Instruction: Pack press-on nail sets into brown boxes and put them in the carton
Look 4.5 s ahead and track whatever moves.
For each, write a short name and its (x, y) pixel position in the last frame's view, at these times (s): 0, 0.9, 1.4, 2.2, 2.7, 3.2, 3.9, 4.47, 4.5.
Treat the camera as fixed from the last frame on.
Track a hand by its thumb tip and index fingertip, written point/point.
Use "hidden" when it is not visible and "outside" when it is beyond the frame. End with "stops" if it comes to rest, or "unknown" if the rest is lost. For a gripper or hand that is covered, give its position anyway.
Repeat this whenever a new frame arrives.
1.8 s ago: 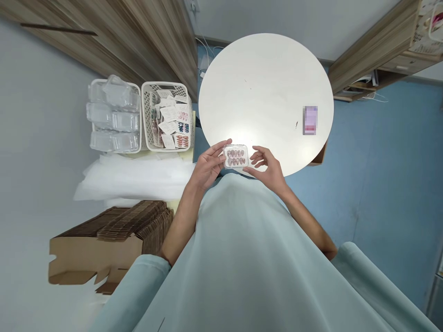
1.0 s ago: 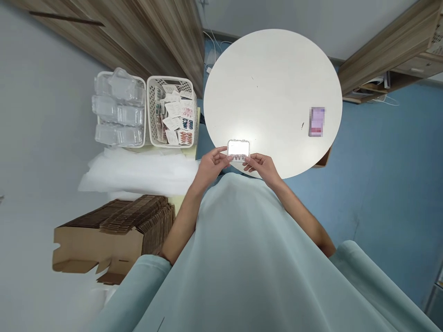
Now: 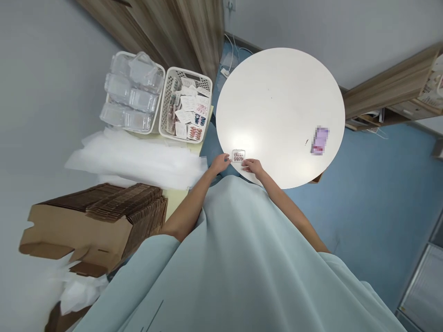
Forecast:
clear plastic case of press-on nails: (238, 157) (213, 163) (213, 163) hidden hidden hidden (238, 157) (257, 161) (256, 161)
white foam wrap sheet: hidden (154, 173) (140, 175) (244, 153) (270, 152) stops
left hand: (231, 161)/(230, 156) (158, 175)/(148, 169) (148, 181)/(154, 176) (238, 147)/(231, 149) (273, 155)/(268, 153) (255, 146)/(251, 146) (238, 164)/(241, 151) (252, 165)/(261, 156) (252, 165)/(261, 156)
right hand: (243, 161)/(243, 162) (159, 169)/(160, 167) (139, 177)/(152, 172) (255, 152)/(253, 156) (274, 154)/(276, 155) (281, 152)/(285, 154) (280, 149)/(282, 150) (281, 160)/(284, 158) (280, 161)/(283, 159)

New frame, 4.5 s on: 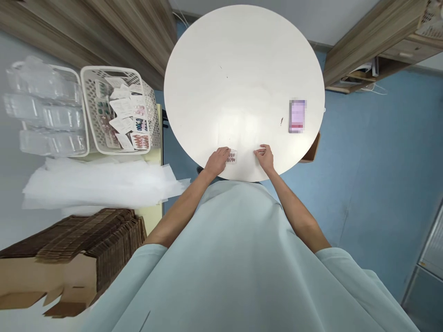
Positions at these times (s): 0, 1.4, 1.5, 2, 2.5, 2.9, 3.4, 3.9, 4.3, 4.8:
white foam wrap sheet: (239, 143) (227, 143) (227, 143) (228, 145) (227, 144) (227, 143) (227, 140) (224, 135) (222, 131) (223, 130)
left hand: (223, 163)/(232, 150) (223, 156)/(224, 158) (222, 158)/(223, 158) (220, 156)/(221, 159) (219, 157)/(220, 154) (232, 174)/(230, 156) (226, 168)/(231, 155) (228, 156)/(227, 150) (223, 149)/(221, 149) (223, 142)/(223, 135)
right hand: (255, 151)/(259, 147) (223, 161)/(226, 166) (223, 162)/(226, 166) (235, 159)/(238, 159) (232, 159)/(236, 161) (233, 159)/(237, 158) (241, 157)/(237, 152) (237, 155)/(233, 149) (232, 145)/(233, 144) (231, 141)/(227, 135)

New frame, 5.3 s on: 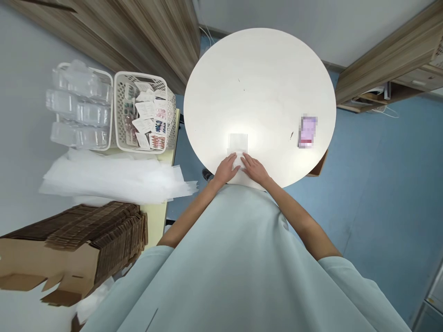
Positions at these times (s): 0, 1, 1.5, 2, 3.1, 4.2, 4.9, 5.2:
white foam wrap sheet: (238, 148) (235, 149) (234, 157) (214, 159) stops
brown cardboard mailer box: hidden hidden hidden hidden hidden (38, 277) outside outside
left hand: (239, 166)/(238, 155) (234, 155)/(230, 151) (228, 157)/(223, 155) (206, 165)/(208, 163) (106, 247)/(107, 239) (88, 267)/(97, 256) outside outside
right hand: (242, 168)/(239, 157) (244, 152)/(238, 144) (240, 160)/(240, 162) (218, 162)/(220, 165) (183, 199)/(185, 196) (109, 265)/(105, 252) outside/(33, 300) outside/(86, 299)

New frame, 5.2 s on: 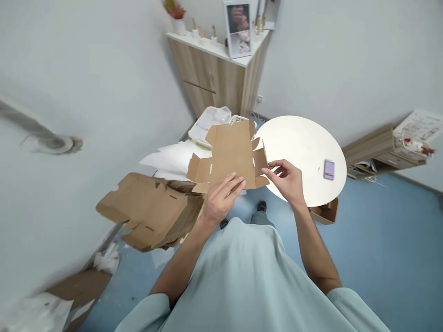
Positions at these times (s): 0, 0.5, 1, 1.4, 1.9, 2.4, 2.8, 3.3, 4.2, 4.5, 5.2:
brown cardboard mailer box: (230, 157) (302, 160) (299, 168) (296, 169) (293, 170) stops
left hand: (234, 190)/(248, 182) (295, 180)/(304, 181) (288, 184)/(296, 183) (280, 181)/(284, 180) (279, 179)/(283, 180) (281, 176)/(281, 171) (278, 173)/(277, 173) (282, 177)/(280, 178) (287, 183)/(281, 167) (287, 182)/(282, 166) (284, 181)/(283, 168)
right hand: (264, 167)/(268, 167) (324, 175)/(321, 182) (316, 179)/(312, 184) (311, 173)/(312, 171) (296, 176)/(300, 168) (294, 187)/(299, 170) stops

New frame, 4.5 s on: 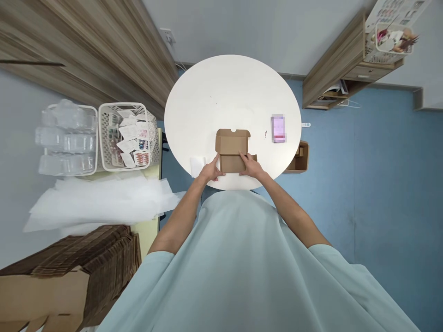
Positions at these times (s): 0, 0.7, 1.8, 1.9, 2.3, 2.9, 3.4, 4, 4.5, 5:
white foam wrap sheet: (197, 165) (197, 165) (197, 165) (197, 165) (197, 165) (198, 165) (199, 165) (218, 168) (237, 168) (238, 168)
left hand: (226, 176)/(218, 154) (222, 176)/(220, 155) (226, 178)/(223, 158) (227, 178)/(224, 159) (227, 179)/(225, 161) (202, 169)/(195, 166) (200, 169)/(192, 169) (210, 170)/(209, 174) (231, 170)/(228, 170) (230, 172)/(232, 169)
right hand: (240, 175)/(239, 150) (241, 174)/(238, 150) (249, 164)/(251, 165) (246, 163)/(248, 165) (251, 166)/(250, 169) (250, 164)/(254, 168) (252, 167)/(254, 171) (237, 165)/(237, 172) (243, 166)/(242, 169) (245, 167)/(242, 170)

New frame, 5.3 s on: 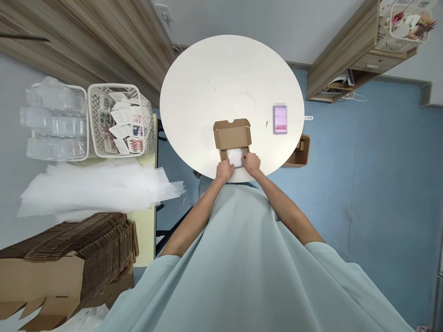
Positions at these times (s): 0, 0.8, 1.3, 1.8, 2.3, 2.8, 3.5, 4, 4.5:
brown cardboard mailer box: (233, 145) (233, 145) (232, 141) (232, 147) (232, 152) (233, 154) (232, 151) (233, 151) (235, 156)
left hand: (232, 165)/(233, 165) (216, 143)/(209, 132) (219, 141)/(212, 125) (219, 159)/(217, 145) (218, 166)/(220, 159) (220, 167)/(219, 159) (219, 163)/(219, 154) (220, 155)/(220, 153) (221, 155)/(221, 155)
right hand: (244, 159)/(242, 162) (245, 132)/(250, 127) (243, 135)/(249, 121) (246, 158)/(248, 144) (248, 165)/(246, 160) (247, 166)/(245, 161) (246, 162)/(245, 156) (247, 155)/(244, 160) unknown

